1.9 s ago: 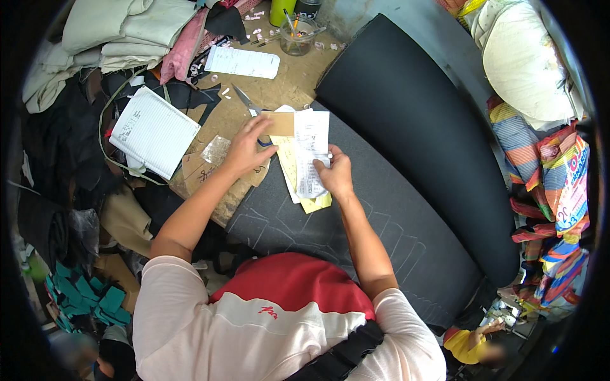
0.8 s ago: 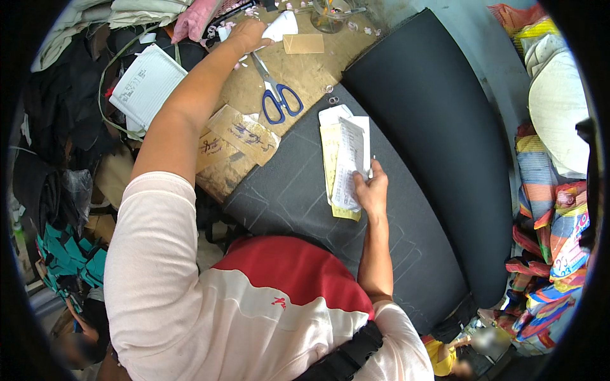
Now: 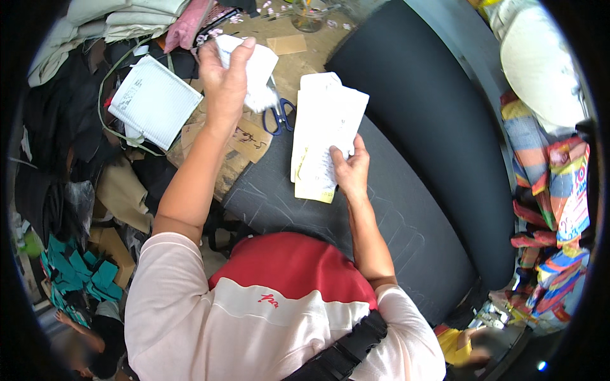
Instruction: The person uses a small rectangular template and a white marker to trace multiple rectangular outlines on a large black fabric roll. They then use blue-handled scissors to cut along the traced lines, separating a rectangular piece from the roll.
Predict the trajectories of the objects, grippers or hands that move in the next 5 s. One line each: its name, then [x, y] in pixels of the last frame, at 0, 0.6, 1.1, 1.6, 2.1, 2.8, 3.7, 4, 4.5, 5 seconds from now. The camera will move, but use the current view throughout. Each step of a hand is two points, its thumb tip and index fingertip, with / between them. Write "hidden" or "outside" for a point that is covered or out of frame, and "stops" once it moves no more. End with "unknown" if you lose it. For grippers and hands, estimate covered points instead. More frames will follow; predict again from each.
stack of white and yellow papers: [324, 135] [318, 159] [304, 153] [302, 142] [335, 85] [363, 173] stops
white paper slip: [251, 70] [314, 150] hidden hidden hidden hidden hidden hidden hidden hidden
white marker: [354, 151] [345, 154] [342, 151] [332, 143] [378, 110] [386, 183] [386, 189] stops
ballpoint pen with black cap: hidden hidden hidden hidden [327, 168] [293, 44] [298, 4] [298, 4] [298, 4] hidden
ballpoint pen: hidden hidden hidden hidden hidden hidden [272, 18] [261, 23] [270, 25] outside
left hand: [247, 47]/[243, 49] [293, 118]/[289, 123] [272, 121]/[302, 118] [271, 118]/[298, 109] [306, 72]/[306, 66] [294, 57]/[287, 46] [266, 32]/[262, 24] [266, 31]/[260, 24] [265, 29]/[260, 27] outside
right hand: [332, 147]/[340, 131] [322, 165]/[329, 150] [318, 173]/[323, 157] [314, 162]/[318, 152] [332, 122]/[348, 117] [363, 188]/[372, 185] [364, 197]/[370, 192] stops

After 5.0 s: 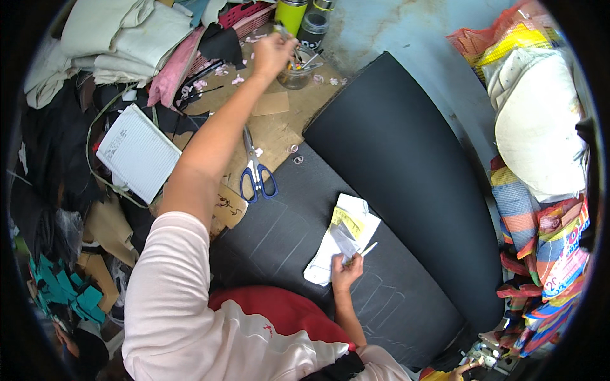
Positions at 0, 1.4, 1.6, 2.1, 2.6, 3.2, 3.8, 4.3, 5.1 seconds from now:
small plain brown card: [271, 104] [299, 60] [295, 52] stops
thick black marker: [205, 71] [205, 71] [205, 71] [205, 71] [234, 71] [293, 37] [296, 55] stops
blue-handled scissors: [254, 167] [254, 167] [254, 167] [254, 167] [254, 167] [254, 167] [254, 167] [254, 167] [222, 118]
left hand: [296, 42]/[291, 40] [302, 60]/[281, 34] [191, 108]/[182, 105] [190, 102]/[191, 95] [225, 77]/[226, 70] [295, 49]/[294, 16] [327, 96]/[337, 86] [312, 114]/[312, 110] [237, 130]/[218, 101]

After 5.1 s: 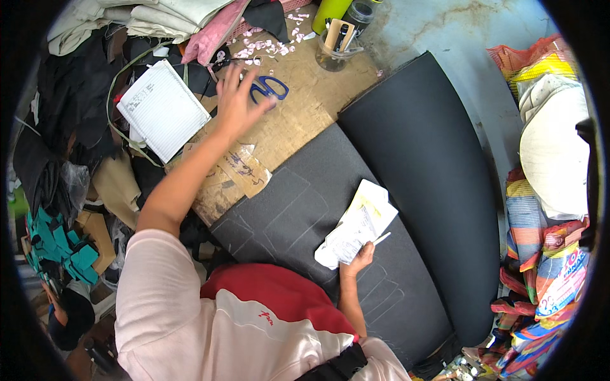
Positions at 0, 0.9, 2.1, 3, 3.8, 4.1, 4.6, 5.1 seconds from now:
stack of white and yellow papers: [357, 224] [358, 222] [348, 208] [295, 188] [301, 136] [304, 98] [298, 96] [298, 96]
small plain brown card: [338, 35] [338, 35] [338, 35] [338, 35] [338, 35] [355, 40] [330, 46] [330, 46]
white marker: [380, 239] [382, 236] [367, 235] [322, 200] [354, 40] [354, 39] [334, 65] [292, 161]
thick black marker: [340, 37] [340, 37] [340, 37] [340, 37] [363, 46] [372, 49] [348, 46] [348, 46]
blue-handled scissors: [257, 86] [262, 72] stops
open lined notebook: [163, 110] [165, 110] [181, 89] stops
left hand: [270, 100]/[255, 69] [156, 117]/[126, 125] [243, 152]/[224, 125] [288, 187]/[288, 169] [305, 125]/[303, 102] [296, 84]/[295, 66] [231, 119]/[229, 111] [205, 144]/[207, 127]
right hand: [357, 239]/[362, 242] [356, 235]/[365, 238] [348, 223]/[352, 217] [303, 200]/[320, 184] [335, 60]/[340, 41] [346, 59]/[343, 54] [312, 78]/[320, 59] [312, 169]/[300, 157]

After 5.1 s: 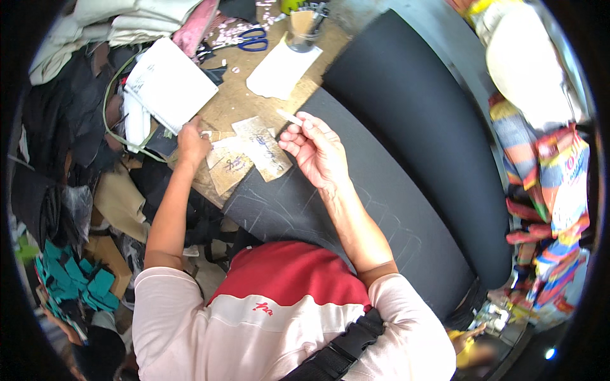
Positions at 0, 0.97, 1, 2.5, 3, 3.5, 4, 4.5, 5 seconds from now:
white marker: [292, 118] [249, 118] [252, 119] [421, 275] [413, 271] [422, 274] [406, 265] [405, 291] [414, 291]
small rounded cardboard template: [215, 136] [177, 118] [184, 122] [407, 272] [398, 271] stops
long cardboard piece with handwriting: [262, 149] [233, 115] [235, 116] hidden hidden hidden hidden hidden hidden
left hand: [201, 133]/[200, 117] [178, 122]/[173, 116] [186, 127]/[182, 120] [402, 272]/[402, 263] [394, 307]/[396, 294] [393, 304]/[393, 285] [396, 300]/[396, 280] [404, 285]/[402, 273] [404, 288]/[401, 273]
right hand: [311, 121]/[297, 113] [218, 138]/[247, 112] [224, 139]/[251, 114] [409, 275]/[417, 269] [403, 275]/[411, 267] [421, 273]/[419, 269] [405, 266]/[404, 264] [406, 287]/[406, 285] [415, 288]/[414, 285]

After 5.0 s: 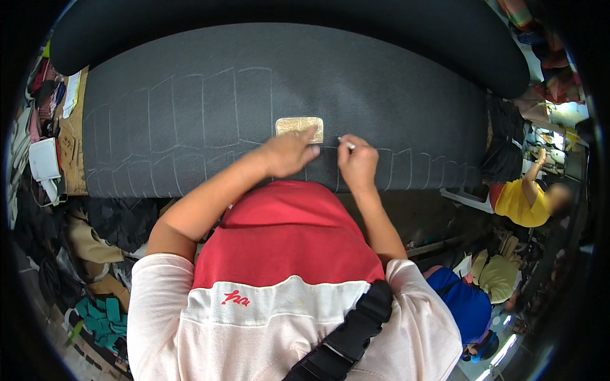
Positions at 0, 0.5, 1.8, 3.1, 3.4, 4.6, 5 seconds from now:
white marker: [347, 144] [328, 99] [326, 65] [361, 91] [376, 120] [378, 123] [345, 154]
small rounded cardboard template: [299, 130] [299, 100] [299, 71] [311, 67] [349, 121] [345, 131] [345, 130]
left hand: [316, 148]/[309, 130] [315, 143]/[309, 115] [318, 112]/[308, 81] [313, 66]/[303, 59] [328, 125]/[317, 105] [328, 146]/[336, 139] [328, 145]/[335, 139]
right hand: [343, 138]/[343, 135] [318, 98]/[317, 94] [320, 65]/[319, 64] [350, 86]/[351, 83] [359, 122]/[366, 106] [373, 118]/[371, 119] [347, 148]/[348, 146]

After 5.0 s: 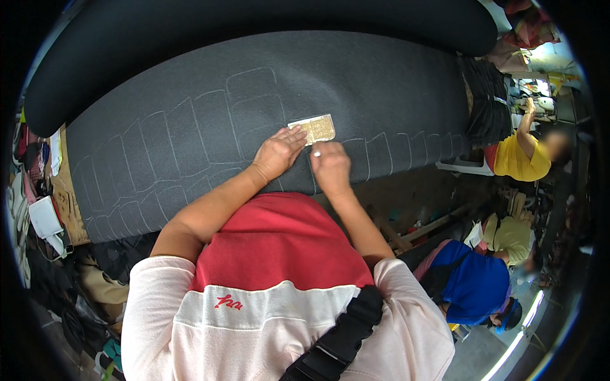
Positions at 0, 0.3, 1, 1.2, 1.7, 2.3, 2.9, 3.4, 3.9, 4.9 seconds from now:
white marker: [316, 153] [350, 118] [334, 88] [336, 91] [341, 75] [295, 60] [319, 66] [353, 80] [366, 112] [374, 134]
small rounded cardboard template: [312, 130] [305, 100] [308, 105] [307, 104] [298, 73] [292, 78] [294, 79] [322, 71] [350, 124] [347, 124]
left hand: [299, 148]/[304, 140] [296, 119]/[299, 111] [296, 120]/[300, 114] [296, 120]/[300, 114] [285, 88]/[294, 77] [315, 102]/[305, 83] [311, 101]/[305, 82] [317, 66]/[311, 67] [330, 139]/[328, 124] [337, 138]/[332, 122]
right hand: [317, 147]/[318, 145] [343, 115]/[341, 112] [329, 87]/[327, 86] [332, 89]/[332, 89] [334, 73]/[333, 74] [290, 61]/[288, 61] [316, 65]/[315, 65] [340, 82]/[342, 72] [355, 124]/[355, 107] [370, 129]/[370, 125]

